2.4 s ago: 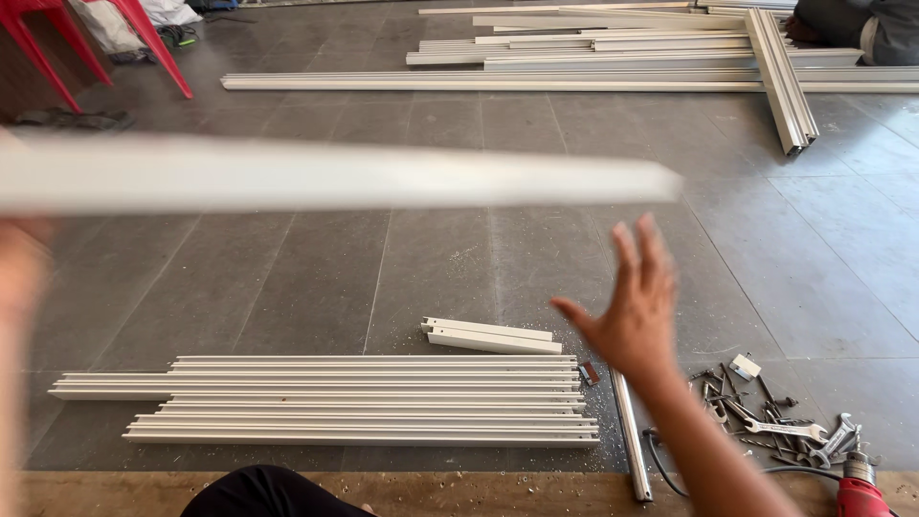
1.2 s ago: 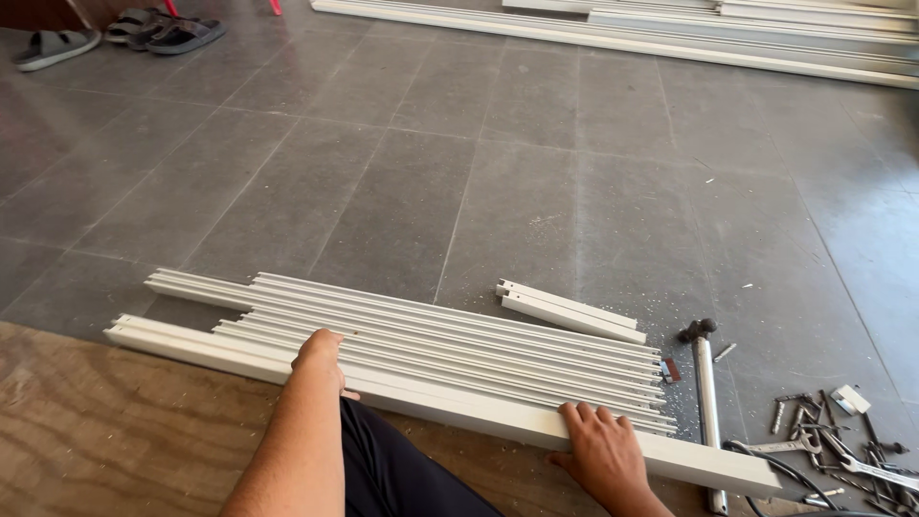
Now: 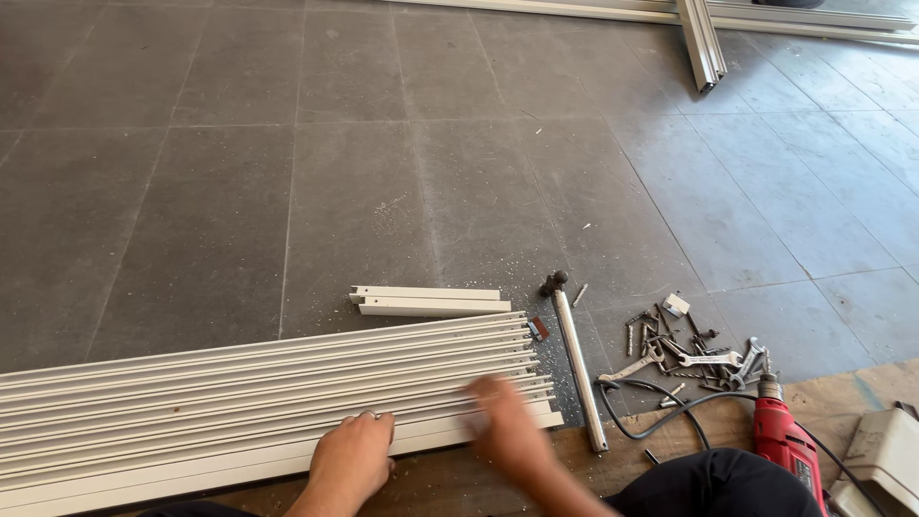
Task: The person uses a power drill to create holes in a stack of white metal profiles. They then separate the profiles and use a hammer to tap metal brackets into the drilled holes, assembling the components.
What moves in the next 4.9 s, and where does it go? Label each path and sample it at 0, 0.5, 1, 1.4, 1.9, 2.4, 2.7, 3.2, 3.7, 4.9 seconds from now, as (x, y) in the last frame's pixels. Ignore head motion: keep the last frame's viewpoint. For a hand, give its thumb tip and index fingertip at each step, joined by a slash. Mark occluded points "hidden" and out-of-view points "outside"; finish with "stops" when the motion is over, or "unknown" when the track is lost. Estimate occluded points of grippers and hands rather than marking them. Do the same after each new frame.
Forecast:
pair of white metal profiles: (258, 437) (279, 428) (279, 420) (268, 391) (6, 133) (225, 409) (284, 418) (256, 421) (274, 426) (264, 431)
pair of white metal profiles: (258, 411) (258, 411) (258, 411) (258, 411) (258, 411) (258, 411) (258, 411) (258, 411) (258, 411) (270, 388)
left hand: (385, 461)/(379, 439) (402, 455)/(381, 445) (376, 429)/(379, 382) (313, 412)/(287, 376) outside (167, 394)/(192, 380) (226, 402)/(254, 408) (375, 388)/(361, 369) (387, 407)/(381, 392) (365, 379)/(373, 346)
right hand: (465, 418)/(463, 399) (544, 392)/(549, 380) (555, 374)/(555, 373) (592, 319)/(586, 304) (490, 369)/(497, 333) (523, 391)/(523, 336) (526, 401)/(527, 353) (510, 400)/(502, 358) (538, 362)/(542, 359) (538, 341)/(542, 335)

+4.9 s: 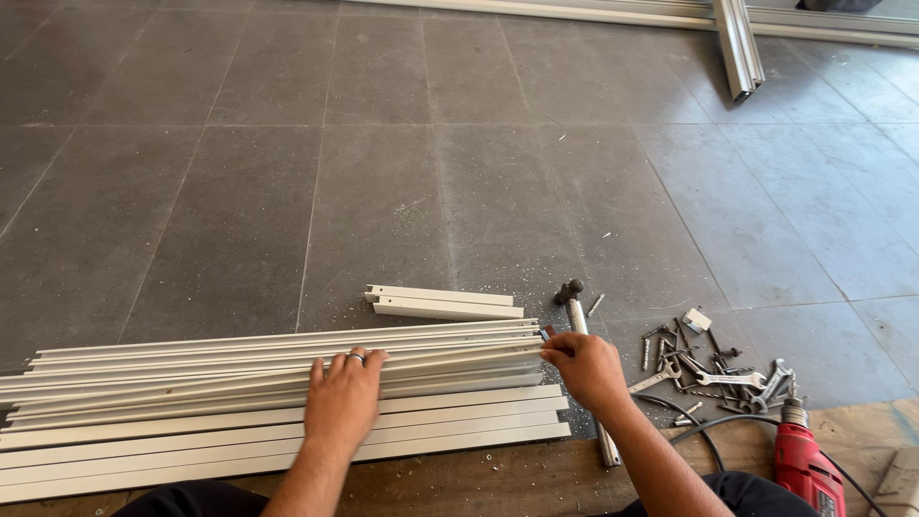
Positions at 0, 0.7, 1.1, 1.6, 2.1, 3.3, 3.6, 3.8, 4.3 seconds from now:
pair of white metal profiles: (273, 389) (275, 401) (279, 395) (283, 391) (108, 143) (279, 388) (283, 391) (271, 397) (268, 406)
left hand: (370, 383)/(379, 351) (387, 394)/(385, 374) (392, 386)/(391, 372) (374, 391)/(381, 353) (141, 186)/(104, 127) (166, 375)/(193, 381) (198, 358)/(147, 385) (322, 357)/(310, 343) (365, 389)/(361, 386)
right hand: (544, 352)/(549, 346) (538, 374)/(539, 367) (537, 374)/(538, 366) (541, 350)/(540, 345) (470, 360)/(476, 337) (494, 390)/(494, 350) (491, 394)/(489, 354) (503, 376)/(504, 353) (542, 360)/(548, 353)

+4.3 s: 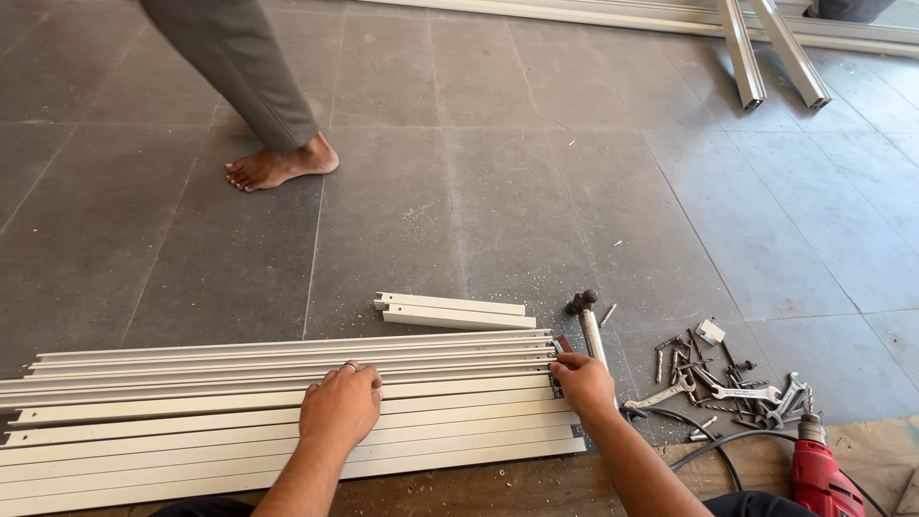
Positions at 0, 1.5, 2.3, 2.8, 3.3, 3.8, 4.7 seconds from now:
pair of white metal profiles: (280, 412) (319, 393) stops
long pair of white metal profiles: hidden hidden (245, 331) (288, 351) (259, 361) (293, 322) (283, 362)
pair of white metal profiles: (294, 353) (294, 353) (294, 353) (294, 353) (294, 353) (289, 356) (308, 304)
right hand: (554, 365)/(559, 358) (494, 332)/(507, 299) (544, 357)/(551, 320) (510, 372)/(521, 330) (510, 380)/(517, 330) (527, 359)/(539, 317) (513, 372)/(521, 328)

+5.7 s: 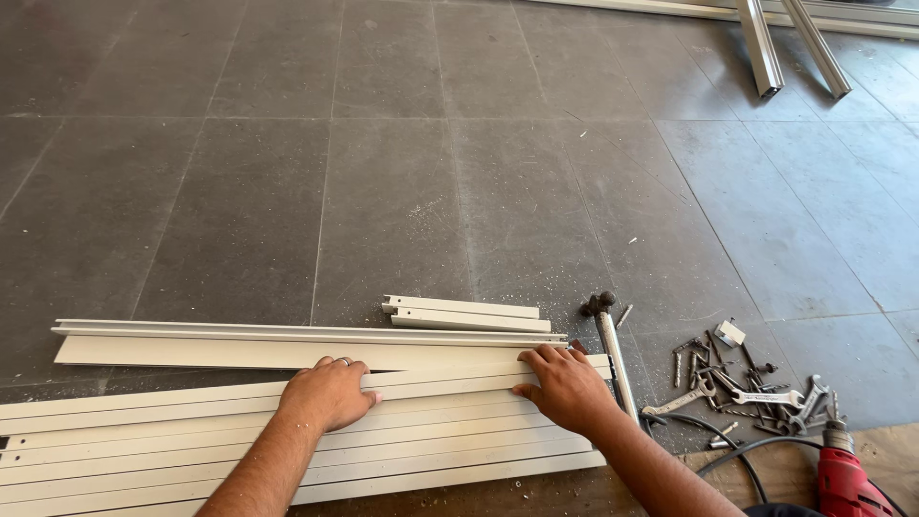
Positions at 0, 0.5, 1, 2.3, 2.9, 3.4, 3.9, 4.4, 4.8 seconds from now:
long pair of white metal profiles: (273, 398) (277, 391) (349, 375) stops
pair of white metal profiles: (309, 346) (309, 346) (341, 289) (348, 273) (382, 237) (249, 294) (351, 344) (346, 344) (354, 341)
pair of short white profiles: (465, 314) (465, 314) (465, 314) (465, 314) (465, 314) (465, 314) (465, 314) (472, 296) (465, 293)
left hand: (380, 397)/(360, 375) (386, 366)/(374, 342) (369, 352)/(373, 286) (376, 301)/(366, 279) (370, 268)/(350, 239) (128, 263)/(129, 291) (340, 323)/(314, 339) (410, 346)/(391, 357) (412, 327)/(402, 309)
right hand: (513, 388)/(525, 357) (510, 383)/(523, 350) (512, 384)/(524, 352) (492, 385)/(506, 356) (489, 387)/(502, 355) (494, 358)/(505, 305) (577, 353)/(557, 322) (529, 310)/(527, 272) (504, 302)/(499, 262)

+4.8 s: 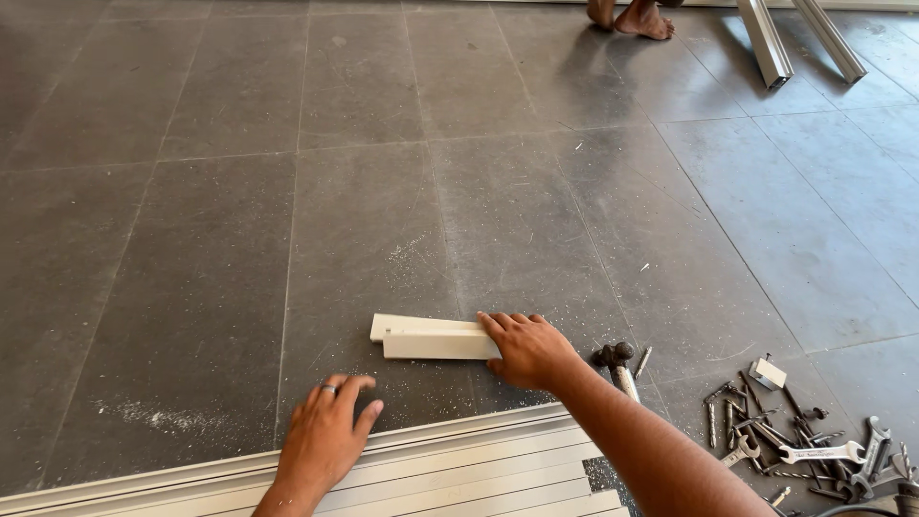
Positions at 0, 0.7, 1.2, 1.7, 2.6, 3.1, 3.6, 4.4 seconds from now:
long pair of white metal profiles: (560, 510) (560, 510) (560, 510) (560, 510) (560, 510) (560, 510) outside outside
pair of short white profiles: (448, 337) (459, 359) (459, 400) (457, 392) (459, 393) (455, 402) stops
left hand: (380, 406)/(369, 381) (424, 372)/(427, 335) (432, 411)/(425, 388) (450, 400)/(436, 385) (455, 403)/(440, 378) (440, 419)/(419, 378) (513, 496)/(492, 442) (463, 432)/(452, 403)
right hand: (488, 363)/(481, 313) (497, 375)/(481, 333) (508, 362)/(514, 351) (602, 391)/(577, 390) (580, 397)/(559, 394) (625, 468)/(612, 467) (593, 475)/(592, 468) (550, 406)/(551, 399)

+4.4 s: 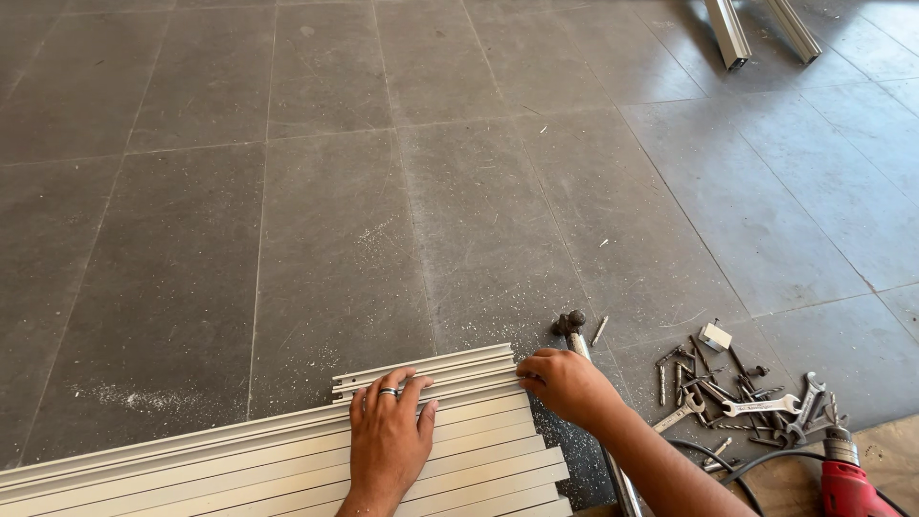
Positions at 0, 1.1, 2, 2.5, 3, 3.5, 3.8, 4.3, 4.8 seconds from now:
pair of white metal profiles: (258, 439) (273, 411) (287, 386) (272, 405) (254, 411) stops
pair of short white profiles: (425, 372) (430, 342) (434, 373) (450, 379) (441, 398) stops
ball-peen hammer with steel handle: (600, 416) (600, 416) (600, 416) (600, 416) (632, 379) (646, 410) stops
small metal bracket: hidden hidden hidden hidden hidden (595, 419) (584, 469) (534, 492) (544, 499)
left hand: (435, 404)/(425, 378) (417, 399)/(413, 328) (439, 375)/(432, 325) (443, 404)/(440, 347) (458, 410)/(421, 354) outside/(490, 461) outside/(483, 454) outside/(527, 488) outside/(556, 496)
right hand: (520, 379)/(522, 372) (516, 347)/(518, 334) (507, 376)/(477, 314) (522, 333)/(510, 327) (588, 397)/(583, 365) (586, 436)/(579, 416) (581, 493)/(575, 465) outside/(548, 477) outside/(544, 495)

